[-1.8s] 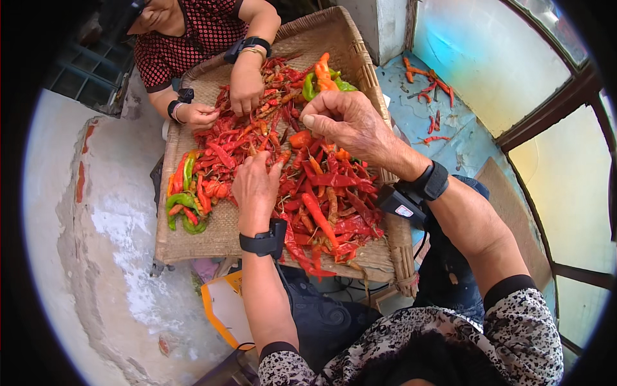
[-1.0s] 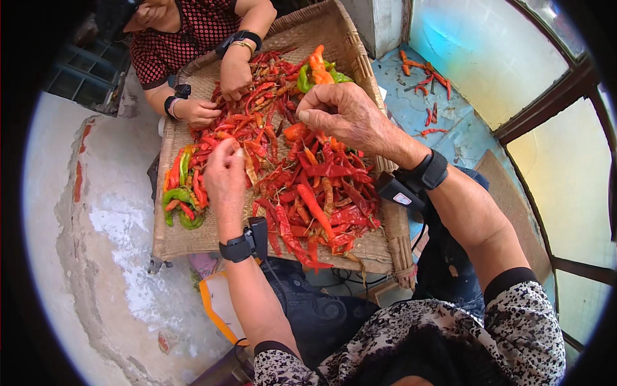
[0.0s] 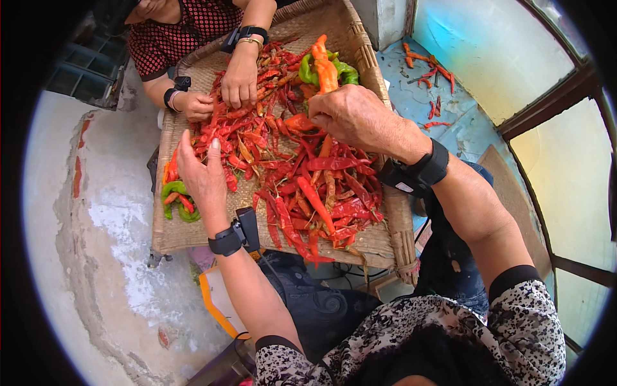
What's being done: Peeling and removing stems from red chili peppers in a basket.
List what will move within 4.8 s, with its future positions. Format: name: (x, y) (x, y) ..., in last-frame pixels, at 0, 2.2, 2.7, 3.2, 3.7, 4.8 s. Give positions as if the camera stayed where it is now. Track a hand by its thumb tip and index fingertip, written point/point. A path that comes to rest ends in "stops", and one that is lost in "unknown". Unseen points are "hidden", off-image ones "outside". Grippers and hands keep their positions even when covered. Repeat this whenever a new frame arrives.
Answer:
left hand: (209, 141)/(201, 131) (254, 165)/(252, 162) (228, 149)/(205, 140) (270, 156)/(268, 150) (206, 151)/(197, 144) (224, 160)/(211, 145)
right hand: (319, 118)/(320, 115) (311, 126)/(312, 121) (311, 130)/(313, 126) (305, 137)/(302, 127) (293, 156)/(288, 148) (312, 138)/(308, 131)

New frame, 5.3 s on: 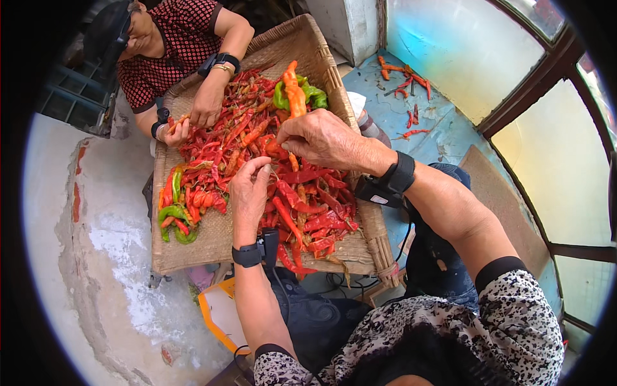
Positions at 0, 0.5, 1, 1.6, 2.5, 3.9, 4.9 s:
left hand: (265, 166)/(267, 162) (259, 171)/(253, 162) (187, 180)/(192, 172) (280, 178)/(275, 174) (289, 169)/(286, 176) (272, 180)/(274, 171) (284, 192)/(275, 172)
right hand: (288, 146)/(286, 142) (266, 166)/(271, 158) (274, 147)/(269, 137) (275, 158)/(278, 143) (290, 136)/(290, 129) (290, 133)/(289, 127) (280, 139)/(279, 133)

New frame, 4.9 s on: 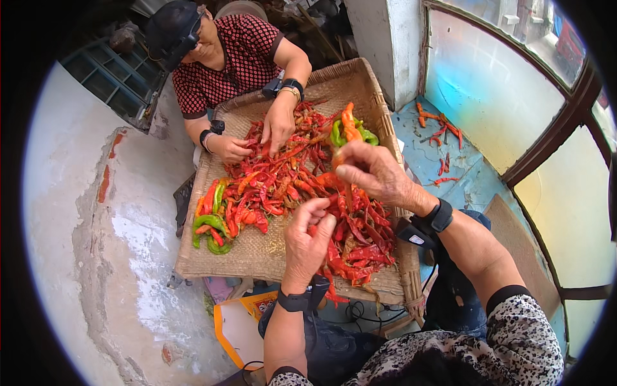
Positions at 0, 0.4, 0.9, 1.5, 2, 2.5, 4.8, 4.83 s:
long thin orange chili pepper: (348, 193) (301, 200) hidden hidden hidden hidden hidden hidden
left hand: (332, 219)/(326, 201) (271, 195)/(266, 190) (326, 216)/(324, 206) (333, 222)/(331, 213) (326, 206)/(325, 200) (268, 202)/(255, 189) (292, 214)/(292, 202) (294, 216)/(294, 203)
right hand: (339, 171)/(337, 166) (333, 188)/(331, 181) (340, 195)/(337, 190) (346, 212)/(339, 207) (341, 218)/(337, 204) (348, 184)/(335, 173) (362, 223)/(337, 222) (364, 227)/(339, 225)

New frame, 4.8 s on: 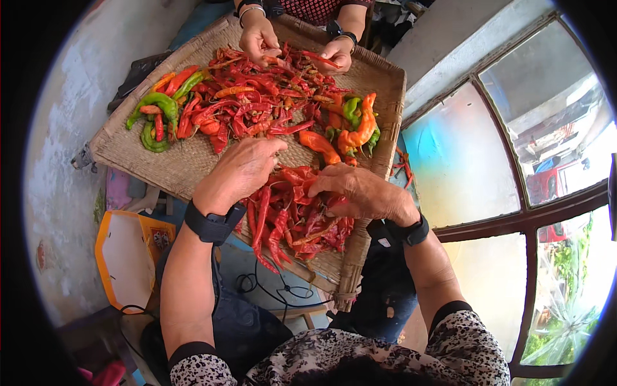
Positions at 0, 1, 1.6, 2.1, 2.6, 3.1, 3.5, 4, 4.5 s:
pointed red chili pepper: hidden hidden (332, 160) (365, 140) (368, 135) hidden hidden hidden hidden
wide wrinkled red chili pepper: hidden hidden (299, 168) (320, 168) hidden hidden hidden hidden hidden
long wrinkled yellow-orange chili pepper: hidden hidden (328, 212) (328, 212) (328, 212) (328, 212) (320, 187) (370, 138) (356, 140)
left hand: (275, 154)/(279, 141) (288, 163)/(281, 156) (285, 153)/(287, 142) (313, 161)/(308, 161) (288, 105)/(267, 95) (238, 90)/(220, 68) (293, 158)/(292, 144) (322, 174)/(304, 178) (327, 169)/(322, 154)
right hand: (334, 205)/(314, 189) (276, 243)/(266, 235) (322, 169)/(318, 157) (352, 142)/(349, 137) (354, 138)/(352, 142) (324, 192)/(323, 179) (327, 211)/(334, 201) (354, 138)/(353, 152) (333, 151)/(332, 159)

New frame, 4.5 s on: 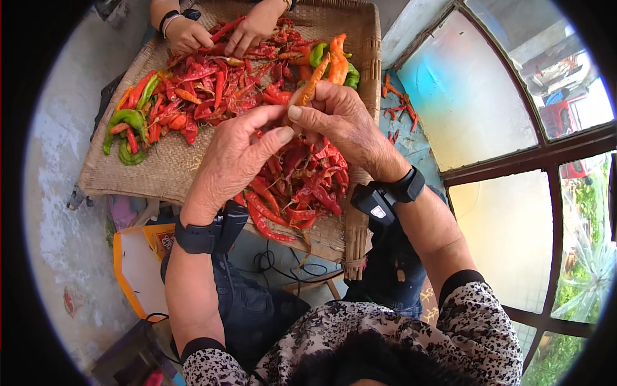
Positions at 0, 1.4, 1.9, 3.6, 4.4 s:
plump red chili pepper: hidden (297, 133) (297, 210) (303, 214) (303, 214)
small orange chili pepper: hidden hidden hidden (266, 118) (280, 106)
left hand: (289, 129)/(286, 113) (290, 143)/(288, 135) (207, 90)/(195, 73) (233, 147)/(229, 143) (255, 104)/(255, 104)
right hand: (291, 107)/(296, 116) (305, 141)/(302, 138) (310, 242)/(299, 238) (298, 118)/(298, 122) (282, 120)/(285, 115)

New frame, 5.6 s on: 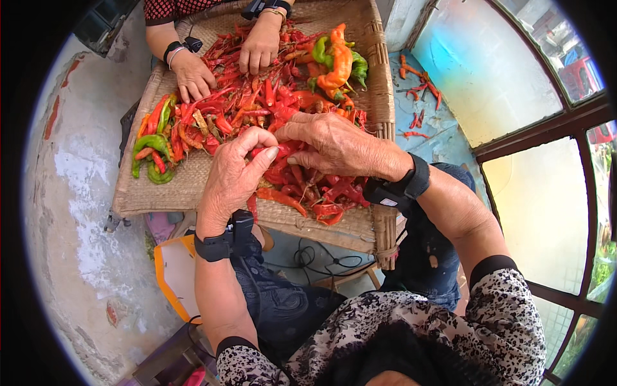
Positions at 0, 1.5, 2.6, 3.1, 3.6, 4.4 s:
left hand: (274, 150)/(270, 147) (219, 138)/(221, 135) (211, 140)/(201, 131) (246, 172)/(238, 167) (262, 154)/(257, 150) (295, 147)/(284, 141)
right hand: (292, 155)/(283, 139) (290, 135)/(288, 129) (287, 147)/(293, 141) (290, 140)/(296, 132) (285, 163)/(291, 149) (289, 161)/(280, 137)

